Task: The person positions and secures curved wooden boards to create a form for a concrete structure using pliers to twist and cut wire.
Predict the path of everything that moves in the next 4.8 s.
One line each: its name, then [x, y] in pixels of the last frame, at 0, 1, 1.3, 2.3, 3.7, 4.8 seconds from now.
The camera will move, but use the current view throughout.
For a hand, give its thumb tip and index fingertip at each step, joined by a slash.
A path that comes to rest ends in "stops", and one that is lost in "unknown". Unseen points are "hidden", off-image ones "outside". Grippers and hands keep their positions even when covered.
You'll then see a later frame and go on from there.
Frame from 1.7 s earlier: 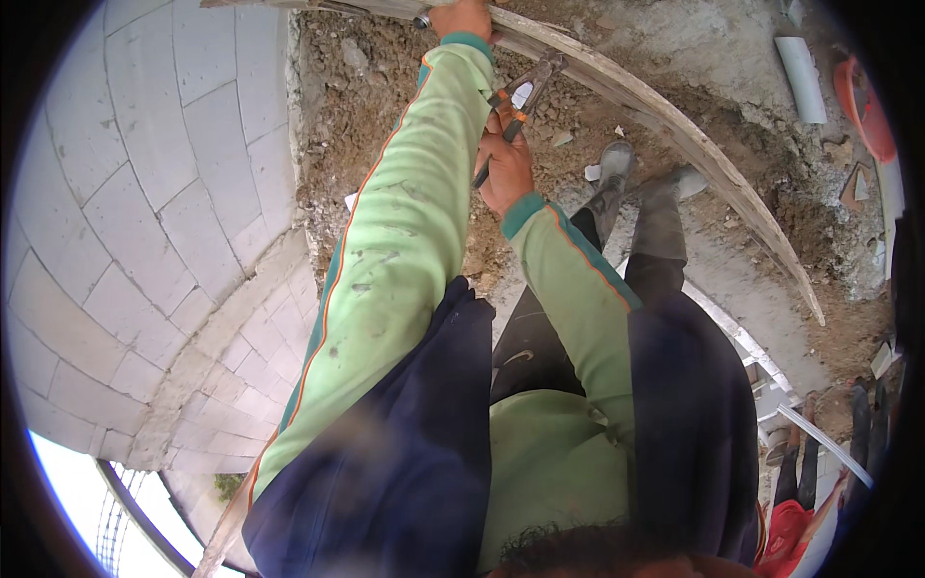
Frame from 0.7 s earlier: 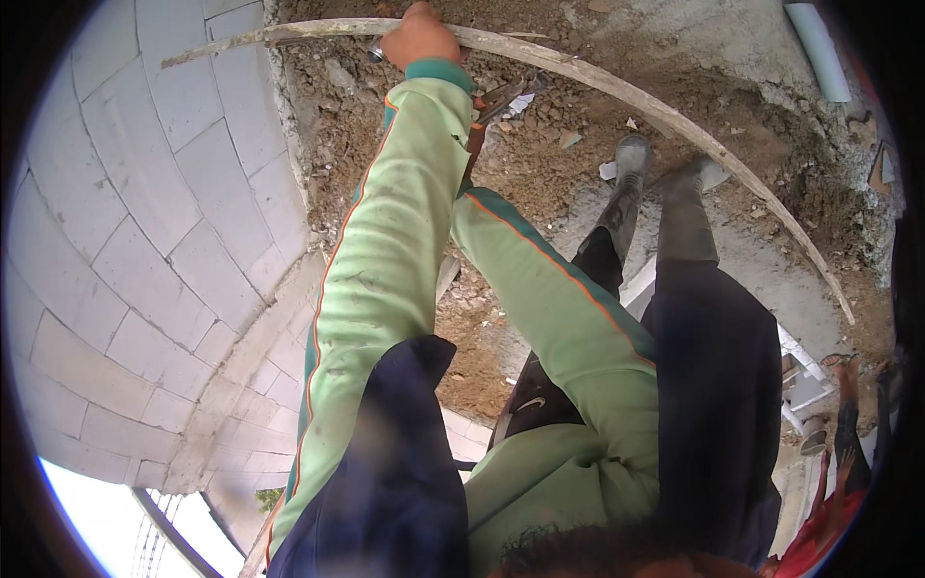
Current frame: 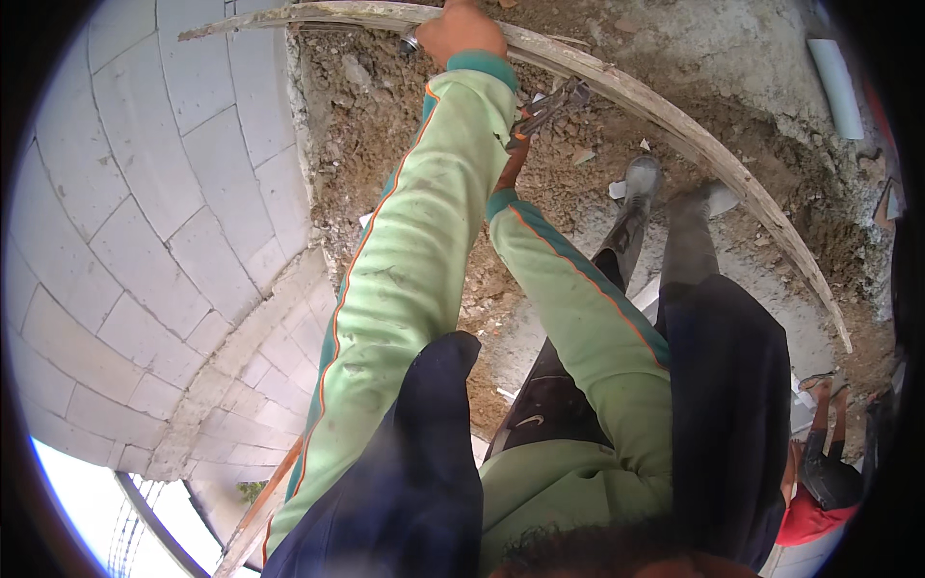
long wooden formwork board: [600, 75] [602, 67] [617, 75] [623, 84] [662, 138] [665, 150]
pincer pliers with black and orange handles: [538, 113] [579, 102] [577, 99] [571, 131] hidden [756, 212]
left hand: [455, 17]/[454, 17] [464, 4]/[465, 4] [475, 3]/outside [454, 8]/outside [433, 28]/[430, 33] [444, 44]/[444, 41]
right hand: [493, 119]/[506, 108] [554, 100]/[559, 95] [557, 108]/[563, 102] [546, 156]/[564, 141] unknown

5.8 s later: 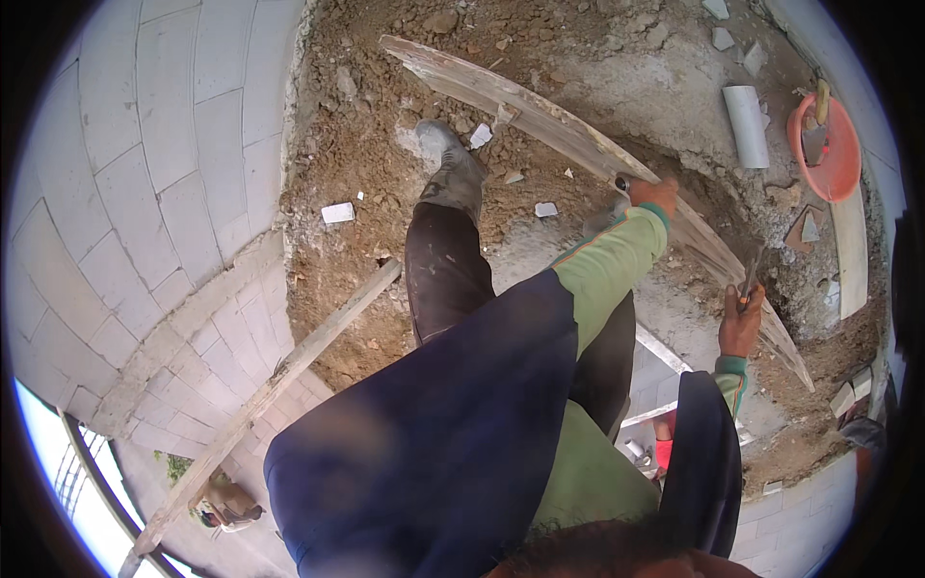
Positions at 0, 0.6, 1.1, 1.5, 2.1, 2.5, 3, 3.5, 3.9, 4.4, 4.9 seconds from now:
long wooden formwork board: [614, 162] [553, 154] [593, 173] [588, 176] [568, 165] [560, 166] [553, 163] [530, 152] [552, 185] [598, 203] [584, 164]
pincer pliers with black and orange handles: [750, 277] [708, 238] [709, 213] [472, 117] [678, 123] [697, 116] [697, 159] [668, 151] [603, 169] [525, 261] [465, 156]
left hand: [664, 178]/[651, 182] [351, 75]/[359, 86] [385, 74]/[398, 77] [405, 71]/[393, 77] [402, 80]/[391, 87] [402, 80]/[389, 89] [404, 79]/[390, 88] [412, 93]/[397, 99] [406, 105]/[392, 110] [403, 63]/[349, 47] [440, 83]/[417, 63]
right hand: [732, 283]/[751, 275] [692, 245]/[701, 242] [673, 209]/[706, 192] [481, 159]/[502, 95] [571, 144]/[638, 117] [622, 135]/[694, 118] [570, 137]/[647, 113] [578, 137]/[669, 138] [485, 175]/[552, 145] [494, 267]/[512, 263] [438, 175]/[452, 174]

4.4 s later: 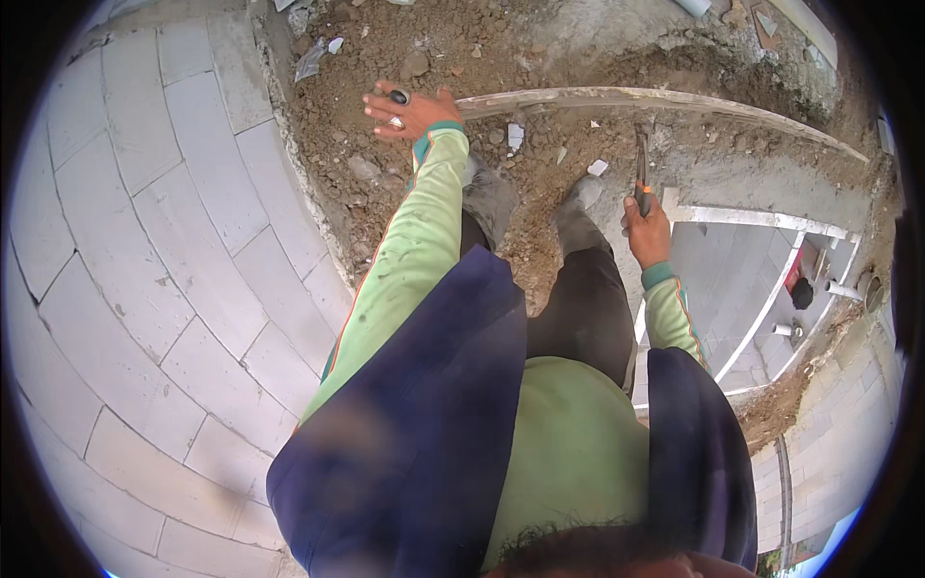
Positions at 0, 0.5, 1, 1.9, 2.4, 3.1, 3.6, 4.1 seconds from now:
long wooden formwork board: [658, 100] [627, 81] [619, 87] [582, 88] [606, 82] [593, 80] [627, 82] [685, 119]
pincer pliers with black and orange handles: [642, 181] [534, 138] [521, 133] [505, 128] [509, 125] [516, 111] [497, 190] [651, 178]
left hand: [437, 86]/[381, 95] [483, 82]/[443, 86] [484, 92]/[441, 93] [460, 105]/[437, 109] [482, 86]/[435, 93] [483, 84]/[436, 93] [479, 84]/[434, 96] [489, 151]/[456, 137]
right hand: [625, 200]/[631, 192] [525, 164]/[530, 161] [512, 161]/[516, 150] [497, 143]/[499, 139] [505, 142]/[511, 136] [515, 123]/[522, 113] [490, 195]/[487, 192] [639, 180]/[637, 173]

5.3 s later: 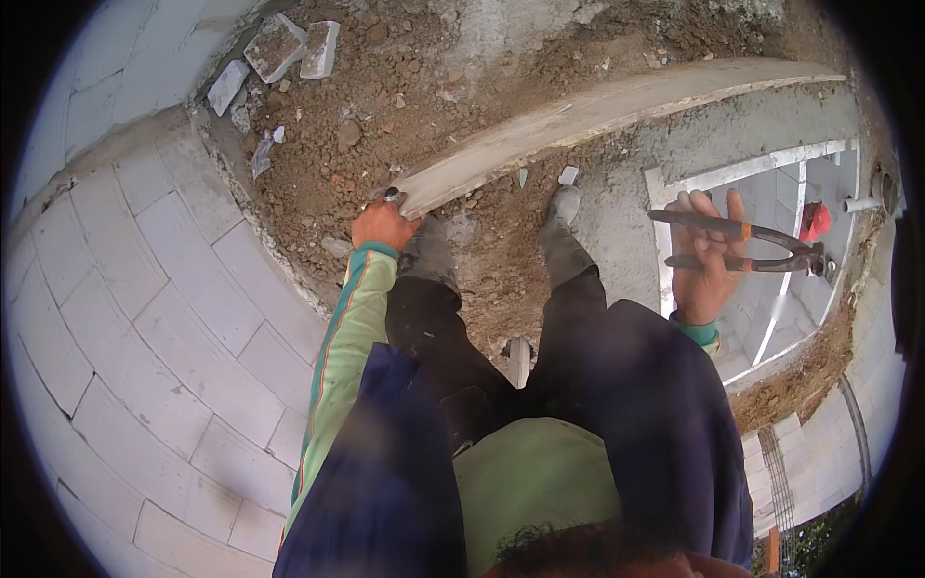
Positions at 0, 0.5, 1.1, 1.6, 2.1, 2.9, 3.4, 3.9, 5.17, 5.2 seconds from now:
long wooden formwork board: [614, 105] [574, 130] [562, 145] [564, 148] [542, 151] [540, 156] [539, 159] [553, 157] [538, 157] [540, 156]
pincer pliers with black and orange handles: [749, 246] [613, 278] [551, 132] [461, 144] [467, 142] [440, 83] [477, 145] [604, 17] [602, 33] [607, 8]
left hand: [419, 222]/[398, 201] [422, 235]/[408, 224] [436, 251]/[428, 233] [444, 240]/[440, 224] [439, 237]/[434, 222] [440, 234]/[436, 220] [436, 229]/[433, 220] [428, 236]/[427, 226] stops
right hand: [710, 240]/[730, 195] [605, 286]/[602, 275] [564, 181]/[560, 127] [465, 126]/[461, 109] [488, 145]/[478, 131] [466, 105]/[458, 84] [503, 125]/[488, 111] [613, 50]/[616, 35] [616, 53]/[623, 42] [619, 50]/[628, 41]

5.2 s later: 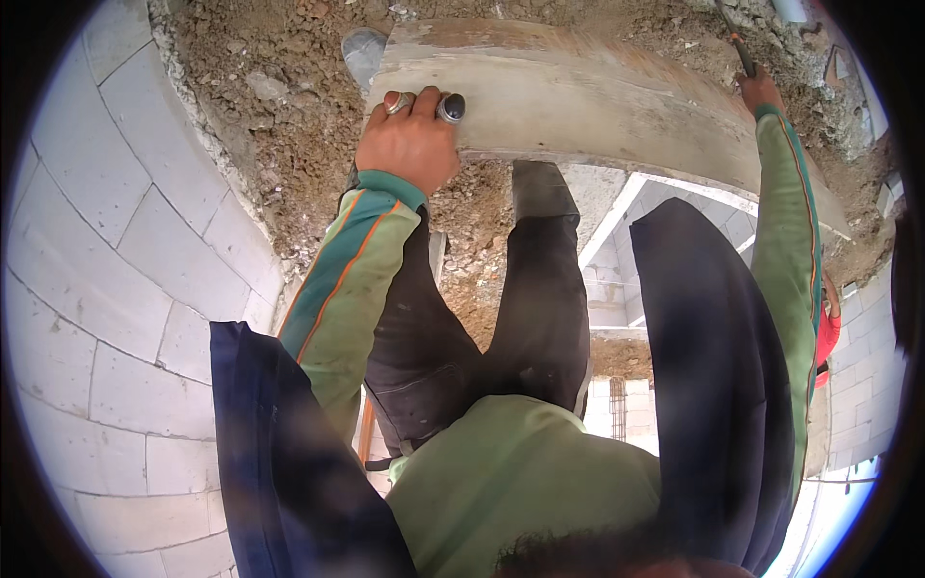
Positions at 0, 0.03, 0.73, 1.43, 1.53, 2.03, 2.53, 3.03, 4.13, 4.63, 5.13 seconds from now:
long wooden formwork board: [607, 101] [610, 102] [642, 90] [449, 18] [420, 14] [612, 64] [606, 31] stops
pincer pliers with black and orange handles: [740, 48] [767, 44] [779, 71] [557, 136] [557, 139] [603, 210] [597, 205] hidden [655, 105] [670, 94] [675, 89]
left hand: [432, 141]/[440, 108] [433, 140]/[440, 110] [450, 107]/[436, 78] outside outside outside [441, 205]/[441, 206] [449, 193]/[448, 194] [543, 165]/[541, 164] [545, 118]/[549, 123] [523, 91]/[529, 96]
right hand: [739, 75]/[749, 70] [744, 76]/[753, 75] [755, 95]/[764, 80] [541, 156]/[542, 157] [539, 156]/[536, 159] [590, 206]/[581, 200] [581, 206]/[572, 205] [590, 197]/[580, 197] [660, 134]/[667, 127] [671, 106]/[691, 101] [692, 102]/[694, 97]

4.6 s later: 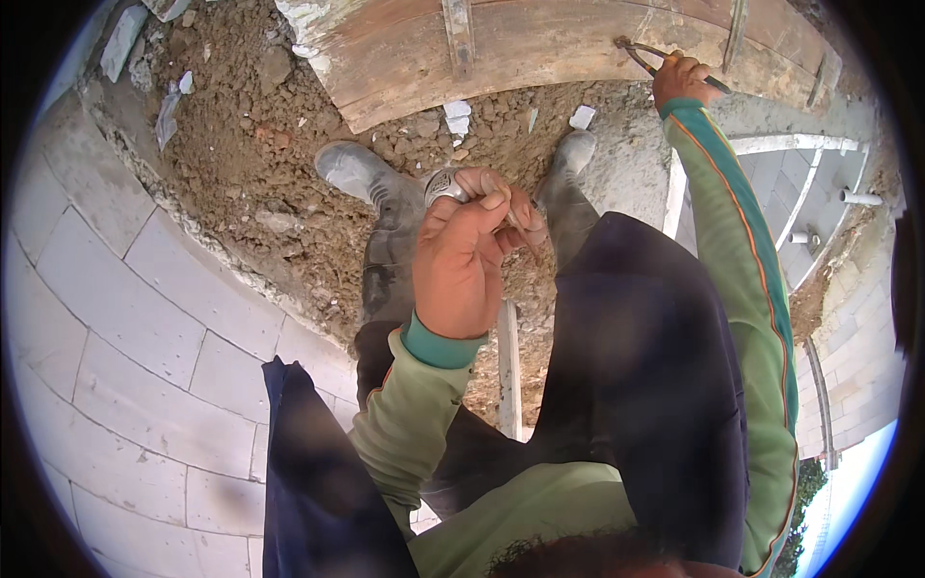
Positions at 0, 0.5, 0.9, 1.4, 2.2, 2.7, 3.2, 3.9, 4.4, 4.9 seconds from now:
long wooden formwork board: [564, 26] [564, 26] [564, 26] [564, 26] [564, 26] [564, 26] [564, 26] [649, 19] [709, 96] [675, 87]
pincer pliers with black and orange handles: [658, 62] [660, 53] [654, 83] [598, 289] [776, 286] [814, 282] hidden hidden hidden [853, 209]
left hand: [490, 197]/[500, 199] [458, 172]/[471, 172] [484, 177]/[494, 177] [636, 293]/[629, 289] [772, 16]/[787, 40] unknown
right hand: [666, 75]/[682, 57] [683, 58]/[683, 51] [674, 106]/[672, 89] [625, 329]/[621, 302] [764, 335]/[769, 300] [799, 320]/[805, 300] [797, 295]/[806, 281] [824, 290]/[832, 274] [817, 276]/[821, 263] [840, 219]/[840, 210]

